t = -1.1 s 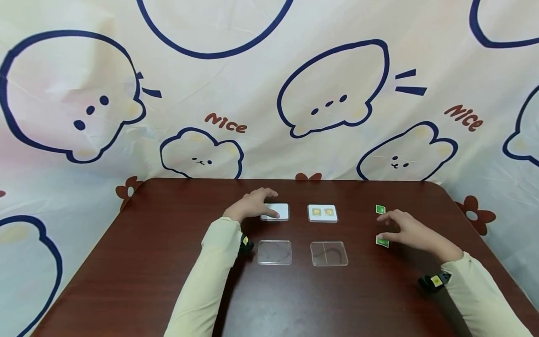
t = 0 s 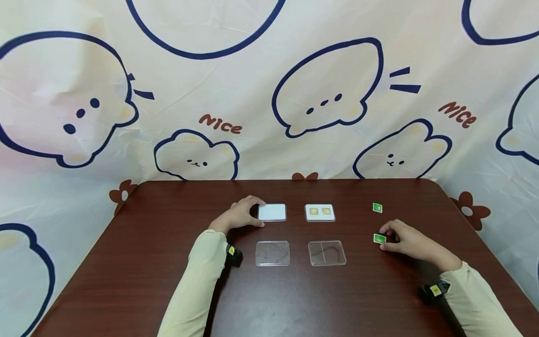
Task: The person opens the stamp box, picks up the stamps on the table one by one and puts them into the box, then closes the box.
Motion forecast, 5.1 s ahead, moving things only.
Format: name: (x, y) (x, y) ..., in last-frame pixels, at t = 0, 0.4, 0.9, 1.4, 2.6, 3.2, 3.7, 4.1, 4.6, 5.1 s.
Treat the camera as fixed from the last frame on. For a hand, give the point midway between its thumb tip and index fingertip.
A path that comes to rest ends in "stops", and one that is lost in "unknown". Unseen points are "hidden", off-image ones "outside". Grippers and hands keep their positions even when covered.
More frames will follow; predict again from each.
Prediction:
small green stamp: (380, 239) (379, 240) (379, 240) (367, 230) (297, 206) (278, 208) (267, 211) stops
right hand: (374, 241) (375, 242) (375, 241) (363, 231) (293, 207) (273, 209) (262, 211) (262, 211) (262, 211) (279, 203)

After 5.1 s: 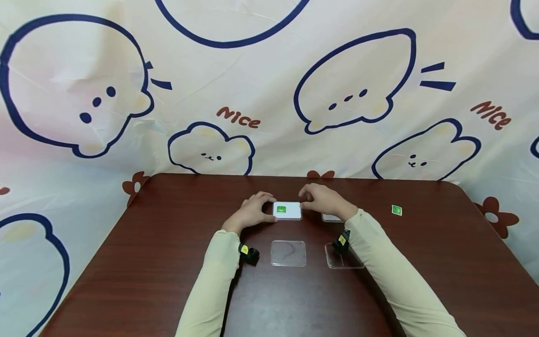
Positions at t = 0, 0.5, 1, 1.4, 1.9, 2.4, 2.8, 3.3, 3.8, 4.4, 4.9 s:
small green stamp: (397, 210) (397, 210) (397, 210) (397, 210) (397, 211) (396, 211) (394, 209) (393, 209) (393, 209) (384, 202) (361, 199)
right hand: (295, 201) (333, 192) (371, 194) (386, 203) (390, 210) (389, 211) (388, 211) (386, 209) (386, 210) (376, 204) (355, 201)

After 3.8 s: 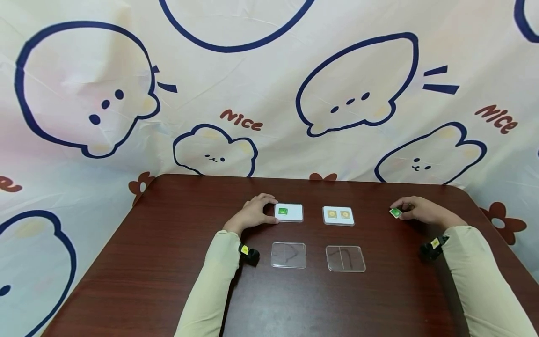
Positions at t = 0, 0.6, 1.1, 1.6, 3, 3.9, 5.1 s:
small green stamp: (396, 213) (386, 205) (363, 202) (329, 202) (295, 211) stops
right hand: (389, 213) (379, 208) (357, 204) (325, 204) (289, 212) (291, 219) (293, 255)

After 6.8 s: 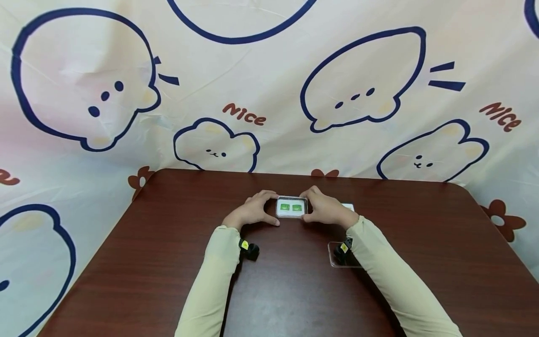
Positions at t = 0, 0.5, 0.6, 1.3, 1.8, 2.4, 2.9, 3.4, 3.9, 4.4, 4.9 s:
left hand: (275, 209) (275, 208) (275, 207) (275, 207) (274, 207) (274, 208) (275, 206) (275, 207) (276, 205) (293, 193) (318, 199)
right hand: (295, 207) (293, 208) (293, 208) (293, 207) (292, 206) (293, 207) (293, 207) (293, 206) (299, 201) (322, 204) (344, 235)

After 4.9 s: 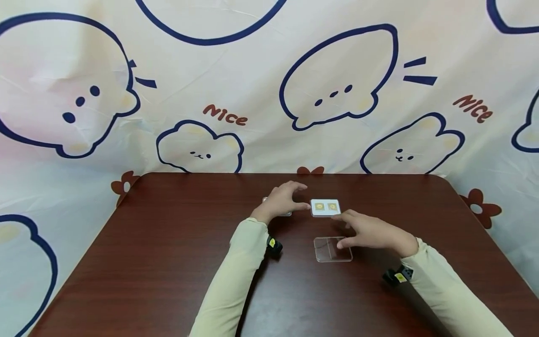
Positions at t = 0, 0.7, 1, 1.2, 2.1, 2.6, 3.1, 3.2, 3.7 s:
clear plastic box lid with a line across it: (333, 249) (333, 249) (332, 249) (333, 249) (332, 216) (327, 210) (325, 208) (325, 208) hidden
left hand: (303, 197) (310, 203) stops
right hand: (328, 230) (337, 248) (335, 249) (336, 248) (337, 217) (332, 210) stops

